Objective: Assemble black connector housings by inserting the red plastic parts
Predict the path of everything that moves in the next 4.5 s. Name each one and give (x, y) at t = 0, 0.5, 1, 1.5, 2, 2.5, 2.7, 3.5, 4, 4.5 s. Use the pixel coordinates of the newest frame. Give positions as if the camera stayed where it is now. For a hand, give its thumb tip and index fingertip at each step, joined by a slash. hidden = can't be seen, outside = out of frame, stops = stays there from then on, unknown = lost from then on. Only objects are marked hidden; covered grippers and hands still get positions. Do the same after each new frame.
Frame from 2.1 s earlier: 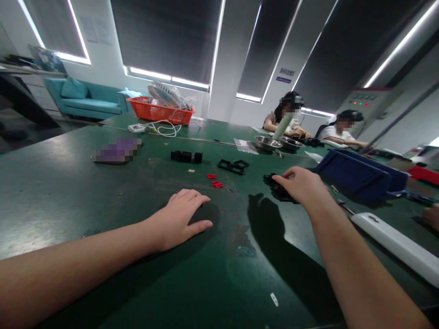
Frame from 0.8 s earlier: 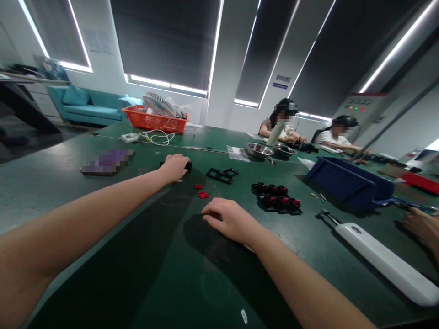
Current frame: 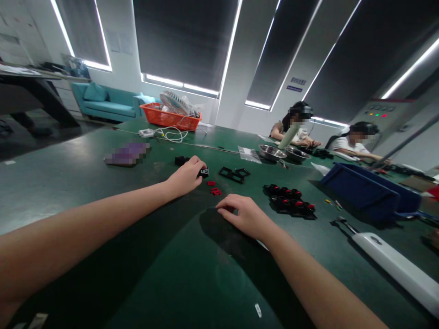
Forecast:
black connector housing: (204, 172) (204, 199) (199, 205) (201, 211) (201, 212) (201, 212) (199, 212) (200, 214) (201, 217) (201, 217)
left hand: (199, 176)/(206, 170) (198, 202)/(207, 196) (194, 210)/(206, 193) (196, 214)/(208, 197) (197, 218)/(206, 199) (197, 219)/(206, 207) (196, 219)/(206, 208) (198, 221)/(207, 209) (200, 226)/(207, 211) (201, 226)/(209, 212)
right hand: (220, 212)/(216, 212) (218, 210)/(210, 202) (209, 215)/(204, 208) (208, 219)/(212, 219) (211, 220)/(209, 217) (210, 220)/(207, 215) (210, 219)/(207, 212) (246, 187)/(242, 185) (241, 175)/(242, 170) unknown

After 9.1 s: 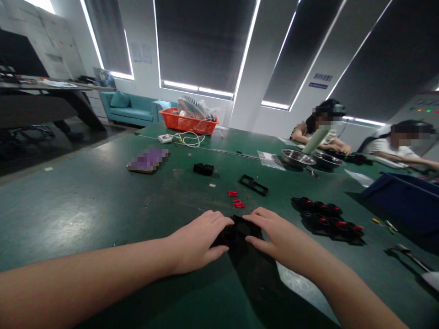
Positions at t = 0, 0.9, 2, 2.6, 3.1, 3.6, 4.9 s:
black rectangular plastic frame: (247, 228) (246, 228) (244, 223) (243, 223) (241, 222) (241, 223) (231, 226)
left hand: (224, 248)/(234, 230) (225, 250)/(234, 230) (226, 248)/(235, 231) (224, 245)/(233, 228) (224, 243)/(231, 229) (224, 242)/(233, 225) (228, 237)/(230, 221)
right hand: (248, 237)/(239, 223) (252, 237)/(241, 223) (244, 232)/(237, 217) (241, 229)/(234, 218) (237, 229)/(232, 217) (238, 231)/(229, 214) (238, 237)/(231, 217)

